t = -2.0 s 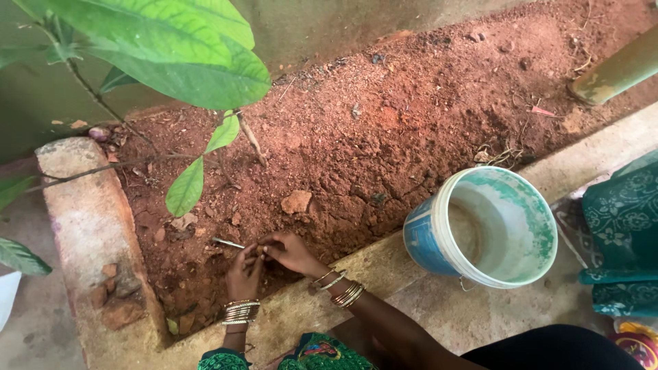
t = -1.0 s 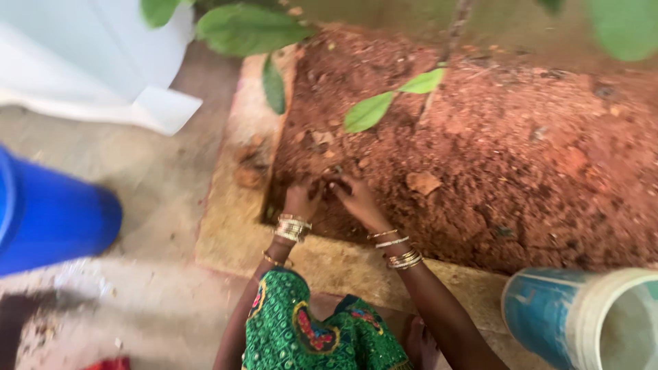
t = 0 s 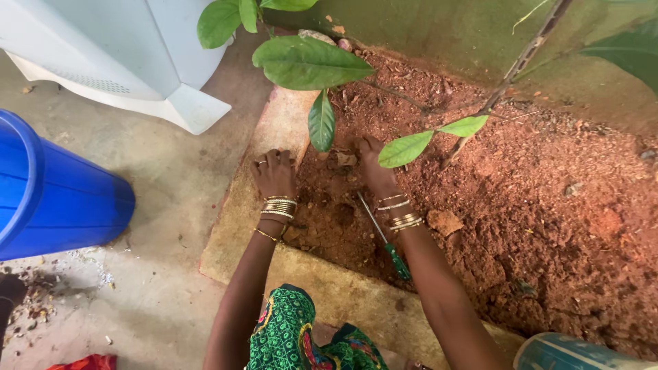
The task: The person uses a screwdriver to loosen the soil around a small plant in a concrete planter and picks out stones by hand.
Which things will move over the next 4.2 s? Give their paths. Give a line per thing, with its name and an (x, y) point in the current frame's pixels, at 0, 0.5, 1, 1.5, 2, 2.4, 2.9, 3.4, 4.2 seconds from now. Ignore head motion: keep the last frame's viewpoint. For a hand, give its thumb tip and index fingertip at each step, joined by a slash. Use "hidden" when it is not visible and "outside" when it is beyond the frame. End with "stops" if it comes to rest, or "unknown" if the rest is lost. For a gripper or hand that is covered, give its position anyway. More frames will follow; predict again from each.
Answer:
left hand: (292, 160)/(285, 153) (277, 147)/(275, 145) (277, 160)/(280, 152) (345, 244)/(341, 240) (338, 237)/(339, 238) (337, 238)/(334, 240) (338, 239)/(331, 247) stops
right hand: (370, 156)/(359, 139) (368, 162)/(357, 148) (366, 144)/(362, 138) (305, 165)/(303, 158) (301, 160)/(298, 153) (361, 150)/(357, 145) (380, 163)/(369, 153) (374, 161)/(377, 158) (368, 168)/(373, 155)

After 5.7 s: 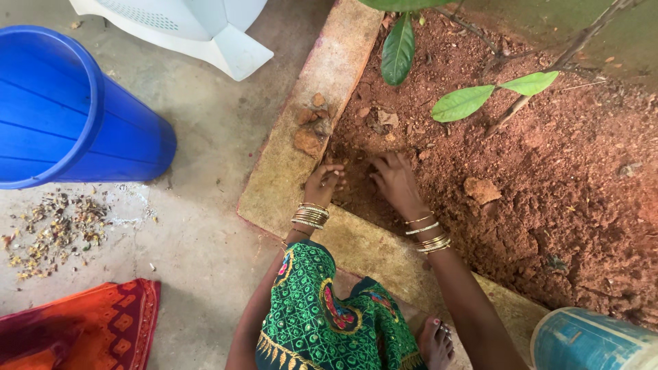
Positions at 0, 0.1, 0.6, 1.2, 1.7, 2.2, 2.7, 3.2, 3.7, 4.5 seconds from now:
left hand: (336, 173)/(341, 168) (336, 173)/(340, 169) (351, 185)/(352, 174) (320, 162)/(319, 152) (289, 160)/(287, 149) (349, 183)/(350, 171) (360, 188)/(364, 173) stops
right hand: (373, 174)/(370, 160) (379, 173)/(378, 164) (367, 181)/(367, 175) (357, 185)/(354, 181) (365, 183)/(363, 178) (413, 125)/(417, 122) (402, 127)/(412, 128) (407, 129)/(411, 126) stops

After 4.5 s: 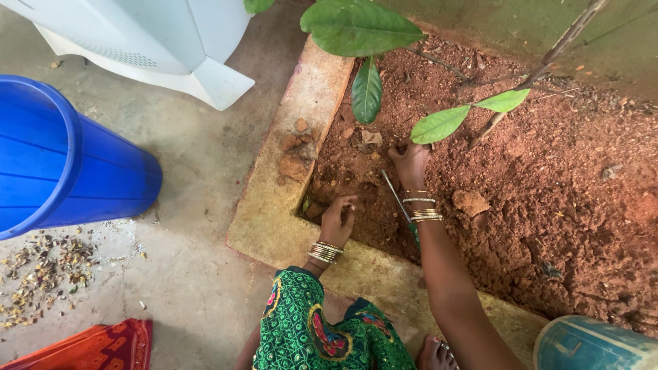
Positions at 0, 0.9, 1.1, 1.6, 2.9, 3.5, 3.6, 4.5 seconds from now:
round dark brown stone: hidden hidden hidden hidden (277, 194) (287, 185) stops
left hand: (353, 209)/(354, 197) (350, 210)/(355, 198) (352, 211)/(354, 199) (354, 199)/(349, 186) (292, 191)/(276, 181) (374, 211)/(367, 208) (371, 207)/(366, 205) (359, 200)/(360, 205)
right hand: (397, 144)/(399, 144) (392, 146)/(398, 145) (394, 147)/(395, 148) (372, 183)/(372, 184) (358, 193)/(357, 192) (382, 150)/(382, 145) (383, 150)/(386, 139) (379, 142)/(378, 129)

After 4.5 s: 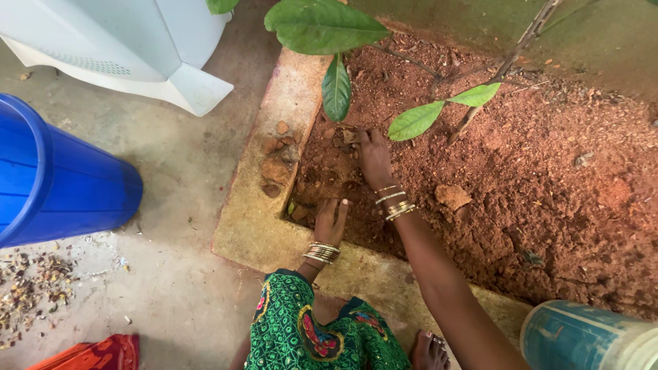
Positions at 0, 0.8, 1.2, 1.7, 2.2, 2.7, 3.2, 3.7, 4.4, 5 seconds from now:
flat tan stone: (351, 136) (358, 141) (356, 157) (332, 203) (289, 200) (270, 204) stops
left hand: (345, 200)/(346, 205) (342, 200)/(345, 203) (341, 200)/(342, 200) (336, 217)/(324, 191) (293, 211)/(282, 195) (276, 213)/(259, 195) (357, 222)/(351, 197) (353, 216)/(348, 193) stops
right hand: (361, 141)/(360, 128) (361, 147)/(370, 136) (360, 165)/(364, 151) (339, 206)/(336, 192) (331, 212)/(327, 204) (353, 205)/(354, 201) (358, 170)/(361, 154) (359, 156)/(362, 146) (364, 150)/(362, 145) (372, 157)/(366, 147)

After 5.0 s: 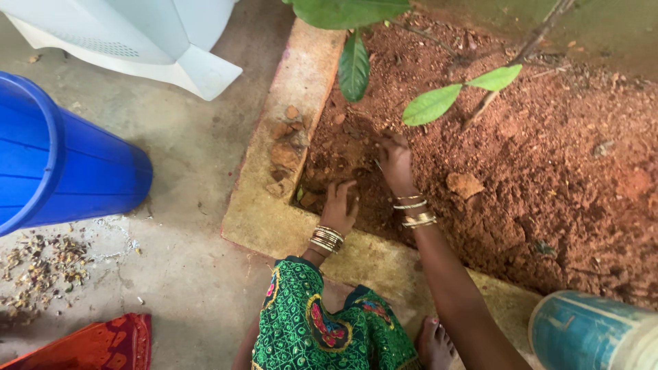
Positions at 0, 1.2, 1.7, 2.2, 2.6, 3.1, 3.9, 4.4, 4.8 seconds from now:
green-handled screwdriver: hidden (415, 205) (414, 194) (413, 183) (414, 182) (406, 183) (423, 199) (425, 203) (426, 174)
left hand: (355, 202)/(353, 179) (349, 202)/(350, 187) (351, 201)/(352, 188) (353, 202)/(355, 190) (363, 191)/(367, 174) (389, 197)/(384, 170) (389, 198)/(381, 165) (391, 196)/(380, 162) (383, 183)/(374, 155)
right hand: (381, 146)/(375, 136) (423, 211)/(416, 196) (415, 210)/(418, 212) (428, 196)/(410, 172) (429, 198)/(411, 173) (408, 197)/(409, 189) (435, 200)/(417, 186) (431, 212)/(427, 198) (434, 180)/(441, 168)

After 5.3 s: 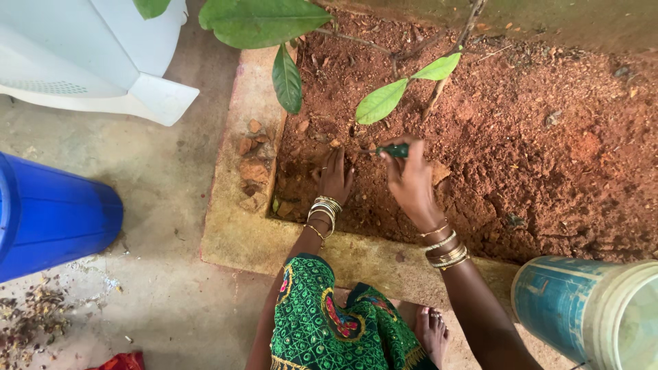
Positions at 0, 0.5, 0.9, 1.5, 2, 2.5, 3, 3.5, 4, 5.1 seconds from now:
green-handled screwdriver: (380, 151) (371, 148) (364, 146) (359, 148) (367, 143) (379, 143) (390, 140) (385, 143) (381, 143) (384, 134)
right hand: (390, 151)/(399, 143) (381, 148)/(382, 138) (383, 156)/(368, 141) (377, 160)/(358, 143) (385, 154)/(366, 139) (379, 141)/(384, 134) (392, 135)/(398, 127) (386, 145)/(390, 134) (383, 143)/(387, 133) (394, 129)/(403, 122)

